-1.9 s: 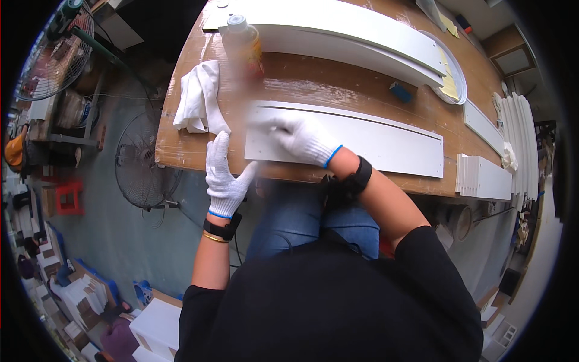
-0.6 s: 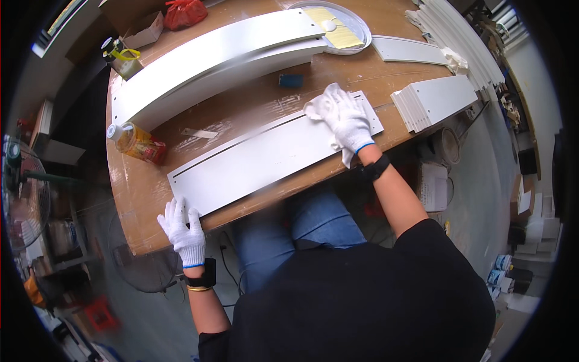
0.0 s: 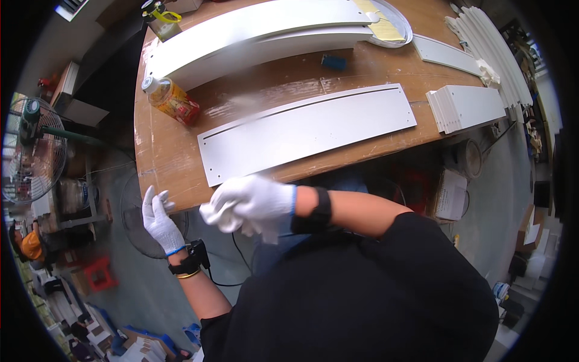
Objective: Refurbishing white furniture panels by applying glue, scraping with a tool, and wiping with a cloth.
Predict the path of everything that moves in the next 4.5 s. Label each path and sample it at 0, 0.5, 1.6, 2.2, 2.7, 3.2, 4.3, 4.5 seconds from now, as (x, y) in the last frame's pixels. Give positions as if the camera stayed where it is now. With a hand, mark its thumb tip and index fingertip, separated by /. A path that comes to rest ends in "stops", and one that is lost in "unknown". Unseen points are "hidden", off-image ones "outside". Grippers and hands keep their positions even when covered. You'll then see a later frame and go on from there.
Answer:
long white grooved panel: (309, 129) (309, 129) (309, 129) (309, 129) (309, 129) (309, 129) (304, 113) (315, 128)
white wiping cloth: (226, 215) (272, 192) (382, 92) (382, 92) (374, 93) (383, 83) (423, 93) (423, 93)
left hand: (157, 196)/(153, 186) (205, 169)/(197, 156) (205, 166)/(199, 158) (198, 165)/(191, 155) (198, 189)/(187, 187) (182, 192)/(178, 188) (162, 201)/(161, 188) (169, 189)/(168, 179)
right hand: (241, 202)/(226, 198) (285, 188)/(267, 180) (354, 121)/(348, 102) (388, 114)/(401, 104) (379, 115)/(394, 102) (386, 101)/(392, 104) (361, 128)/(352, 120) (382, 137)/(362, 125)

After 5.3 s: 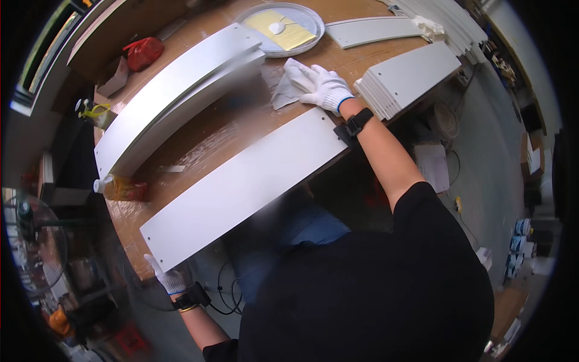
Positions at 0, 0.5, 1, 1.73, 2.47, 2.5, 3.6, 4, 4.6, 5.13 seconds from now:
white wiping cloth: (294, 83) (263, 144) (172, 237) (322, 126) (320, 124) (319, 122) (373, 152) (254, 176) (263, 200) (252, 122)
left hand: (155, 252)/(160, 240) (171, 246)/(173, 236) (163, 244)/(167, 233) (165, 245)/(166, 237) (165, 247)/(165, 239) (165, 247)/(165, 239) (165, 247)/(167, 239) (155, 254)/(171, 235) (170, 244)/(170, 235) (166, 243)/(172, 238)
right hand: (307, 89)/(309, 64) (273, 157)/(269, 133) (185, 258)/(167, 249) (343, 144)/(342, 132) (302, 155)/(301, 134) (296, 155)/(296, 132) (388, 134)/(385, 125) (230, 201)/(219, 178) (261, 220)/(251, 223) (254, 126)/(242, 128)

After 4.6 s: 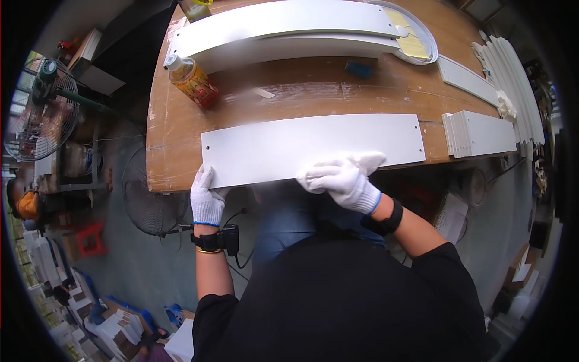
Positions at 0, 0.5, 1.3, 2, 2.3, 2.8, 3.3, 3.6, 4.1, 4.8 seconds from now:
white wiping cloth: (339, 167) (373, 95) (306, 87) stops
small blue block: (358, 69) (358, 69) (308, 78) (177, 180) (174, 178) (173, 176) stops
thin metal scraper blade: (263, 92) (263, 92) (256, 89) (248, 87) (252, 84) hidden hidden hidden hidden hidden
left hand: (208, 168)/(210, 159) (202, 165)/(209, 163) (261, 153)/(250, 131) (189, 180)/(178, 171) (187, 178)/(172, 170) (184, 176)/(174, 170) (184, 171)/(173, 169) stops
right hand: (326, 185)/(317, 183) (371, 98)/(363, 94) (320, 88)/(320, 71) (266, 89)/(268, 87) (270, 86)/(272, 87) (197, 155)/(191, 150) (190, 164)/(185, 162) (192, 167)/(186, 164) (193, 170)/(192, 166) (193, 171)/(192, 167)

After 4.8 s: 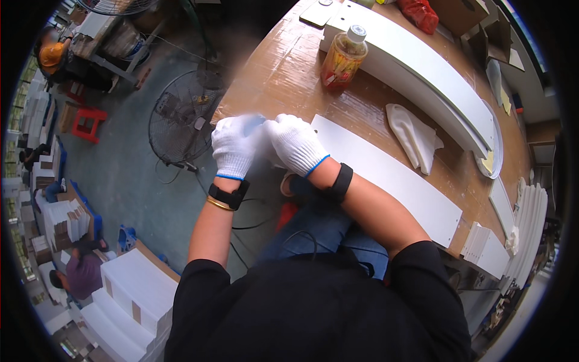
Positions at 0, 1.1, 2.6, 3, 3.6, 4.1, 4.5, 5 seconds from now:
long white grooved panel: (384, 181) (384, 181) (384, 181) (384, 181) (384, 181) (389, 190) (387, 197) (392, 199)
small blue block: (253, 124) (233, 124) (194, 156) (243, 160) (460, 210) (493, 167) (493, 150) (492, 147)
thin metal scraper blade: hidden (258, 129) hidden hidden (305, 82) stops
left hand: (260, 126)/(255, 119) (241, 122)/(234, 116) (191, 156)/(192, 147) (230, 173)/(244, 139) (305, 166)/(306, 135) (278, 157)/(269, 134) (279, 163)/(270, 147) (281, 158)/(274, 145)
right hand: (273, 136)/(275, 131) (281, 141)/(278, 136) (239, 73)/(239, 51) (259, 183)/(259, 152) (462, 212)/(461, 201) (491, 166)/(494, 167) (492, 148)/(495, 151) (490, 147)/(493, 148)

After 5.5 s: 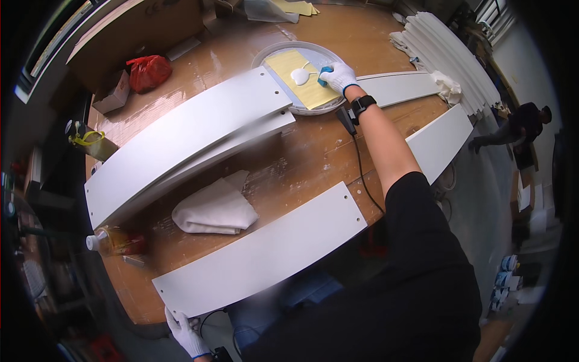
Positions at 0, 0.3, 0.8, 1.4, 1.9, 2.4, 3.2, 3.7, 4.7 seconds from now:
long white grooved panel: (267, 253) (256, 260) (244, 267) (235, 274) (256, 262) (264, 251) stops
small blue block: (325, 76) (317, 73) (334, 65) (263, 243) (304, 246) (379, 208) (368, 229) (359, 250) (353, 166)
left hand: (180, 313)/(169, 305) (178, 315)/(166, 308) (179, 314)/(175, 306) (183, 313)/(171, 311) (204, 317)/(214, 320) (172, 310)/(189, 312) (169, 313)/(171, 313) (169, 313)/(159, 308) (171, 315)/(161, 310)
right hand: (323, 75)/(326, 73) (314, 76)/(319, 71) (333, 63)/(334, 61) (276, 237)/(264, 219) (313, 241)/(299, 225) (385, 209)/(376, 195) (365, 234)/(370, 216) (351, 253)/(361, 242) (351, 173)/(354, 152)

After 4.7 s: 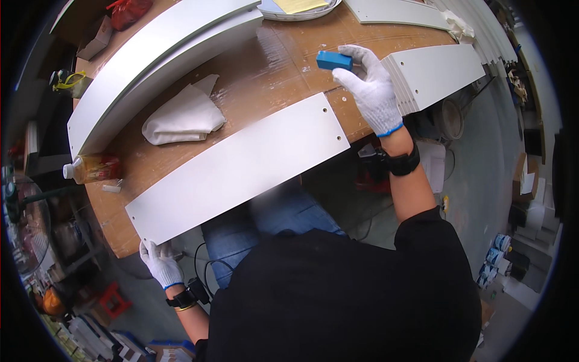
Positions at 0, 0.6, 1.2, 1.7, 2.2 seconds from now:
long white grooved panel: (237, 166) (241, 167) (230, 173) (241, 171) (224, 150)
small blue block: (334, 61) (302, 5) stops
left hand: (149, 243)/(142, 240) (150, 243)/(145, 239) (139, 250)/(140, 245) (133, 255)/(132, 240) (137, 234)/(132, 227)
right hand: (335, 72)/(340, 53) (300, 11)/(306, 2) (296, 193)/(298, 203) (278, 159)/(268, 165) (250, 156)/(242, 155)

